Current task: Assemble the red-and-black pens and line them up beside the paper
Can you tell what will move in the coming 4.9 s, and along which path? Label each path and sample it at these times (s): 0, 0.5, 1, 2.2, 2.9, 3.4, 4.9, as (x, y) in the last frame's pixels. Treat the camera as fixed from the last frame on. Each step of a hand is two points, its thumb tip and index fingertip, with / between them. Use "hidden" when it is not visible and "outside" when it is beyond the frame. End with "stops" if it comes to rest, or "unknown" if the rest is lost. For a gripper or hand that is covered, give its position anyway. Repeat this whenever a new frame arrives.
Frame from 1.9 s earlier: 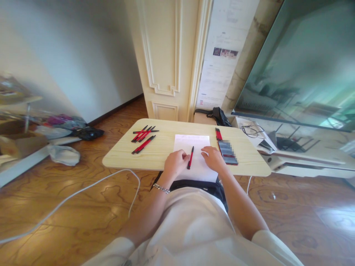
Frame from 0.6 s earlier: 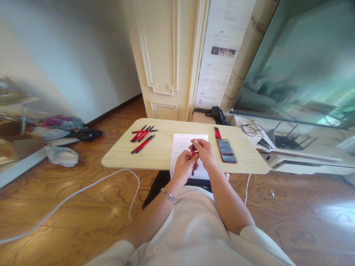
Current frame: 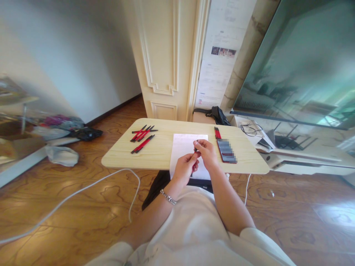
red pen barrel with black clicker: (194, 162) (194, 164) (193, 165) (191, 164) (189, 167) (190, 168) (192, 170)
black pen grip and tip section: (196, 149) (195, 147) (196, 146) (192, 146) (189, 147) stops
left hand: (199, 154)/(200, 158) (198, 155)/(200, 158) (198, 155)/(199, 158) (196, 155)/(197, 155) stops
right hand: (197, 142)/(195, 144) (196, 144)/(194, 146) (196, 144)/(193, 145) (193, 143)/(191, 142) (190, 146)/(192, 147) (193, 140)/(192, 144) (196, 146)/(199, 149)

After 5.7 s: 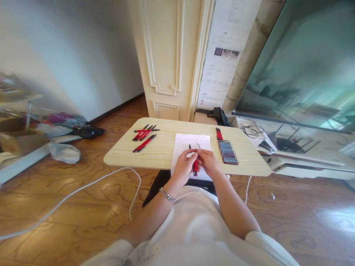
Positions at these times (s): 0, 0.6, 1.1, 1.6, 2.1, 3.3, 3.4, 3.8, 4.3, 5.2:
red pen barrel with black clicker: (195, 166) (197, 167) (197, 168) (196, 162) (209, 148) (208, 151) (208, 151) (209, 152) (197, 153) (193, 153)
left hand: (199, 153)/(196, 150) (201, 154)/(198, 149) (200, 154)/(199, 154) (196, 150)/(193, 149) (196, 153)/(194, 151) (195, 163)/(195, 164) (195, 164)/(195, 165) (195, 163)/(195, 165) (200, 153)/(199, 153) (196, 154)/(196, 152)
right hand: (198, 151)/(194, 155) (199, 153)/(196, 153) (202, 146)/(202, 148) (199, 151)/(199, 153) (208, 148)/(209, 148) (210, 147)/(210, 151) (208, 145)/(210, 149) (207, 145)/(209, 147) (199, 149)/(196, 151) (204, 145)/(203, 145)

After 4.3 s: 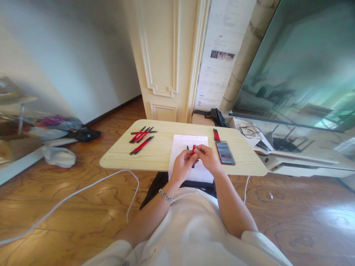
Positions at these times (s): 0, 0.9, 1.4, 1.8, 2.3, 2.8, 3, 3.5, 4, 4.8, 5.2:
thin ink refill: (197, 150) (197, 150) (197, 148) (197, 148) (197, 147) (200, 142) (202, 139) (196, 144) (195, 149) (194, 148) (196, 147)
right hand: (195, 150)/(193, 153) (201, 146)/(200, 146) (197, 148)/(196, 146) (201, 149)/(196, 148) (197, 148)/(200, 150) (200, 140)/(198, 138) (203, 137)/(201, 136) (196, 146)/(195, 145) (195, 153)/(196, 154) (198, 143)/(196, 144) (204, 137)/(202, 138)

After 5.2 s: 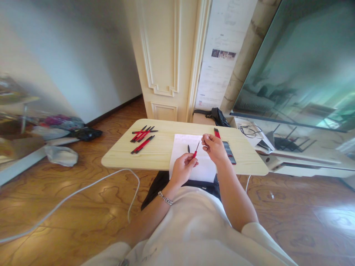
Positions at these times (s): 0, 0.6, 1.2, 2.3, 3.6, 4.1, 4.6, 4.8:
red pen barrel with black clicker: (194, 157) (194, 156) (194, 158) (193, 158) (194, 158) (194, 164) stops
black pen grip and tip section: (189, 149) (189, 149) (189, 149) (201, 137) (197, 148) stops
right hand: (205, 137)/(203, 138) (204, 135)/(202, 137) (197, 145)/(196, 148) (204, 133)/(205, 132) (198, 145)/(198, 143) (197, 148)/(195, 146) (201, 143)/(196, 145) (199, 145)/(197, 147)

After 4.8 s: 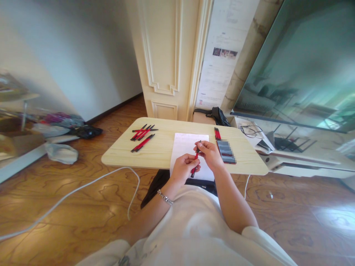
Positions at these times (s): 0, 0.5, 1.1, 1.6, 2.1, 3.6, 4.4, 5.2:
red pen barrel with black clicker: (195, 163) (195, 163) (195, 164) (195, 164) (195, 161) (218, 148) (220, 147) (198, 138)
black pen grip and tip section: (199, 147) (198, 148) (197, 150) (198, 151) (198, 153) (207, 158) (209, 156) (185, 139)
left hand: (200, 160)/(198, 160) (200, 160)/(198, 160) (200, 161)/(197, 162) (201, 162)/(198, 163) (200, 164)/(197, 164) (194, 157)/(192, 155) (186, 154)/(187, 152) (187, 156)/(187, 156)
right hand: (199, 144)/(197, 146) (199, 144)/(196, 145) (196, 147)/(198, 150) (197, 147)/(197, 150) (196, 147)/(198, 152) (225, 138)/(220, 146) (229, 138)/(222, 144) (190, 133)/(190, 139)

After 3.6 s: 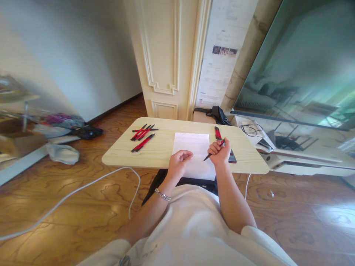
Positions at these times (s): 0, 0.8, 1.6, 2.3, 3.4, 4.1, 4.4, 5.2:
red pen barrel with black clicker: (219, 147) (221, 146) (198, 137) (191, 138) (213, 138) (205, 139) (194, 149) (206, 146)
black pen grip and tip section: (207, 157) (210, 155) (185, 139) (183, 142) (204, 147) (192, 143) (183, 140) (202, 130)
left hand: (194, 157)/(192, 155) (186, 153)/(187, 151) (187, 156)/(187, 155) (187, 156)/(188, 154) (186, 155)/(185, 157) (198, 150)/(200, 148) (190, 143)/(190, 145) (201, 143)/(196, 144)
right hand: (225, 137)/(221, 145) (229, 137)/(223, 143) (190, 132)/(190, 139) (184, 142)/(183, 144) (223, 129)/(213, 140) (212, 132)/(212, 133) (197, 152)/(198, 151) (206, 144)/(205, 142)

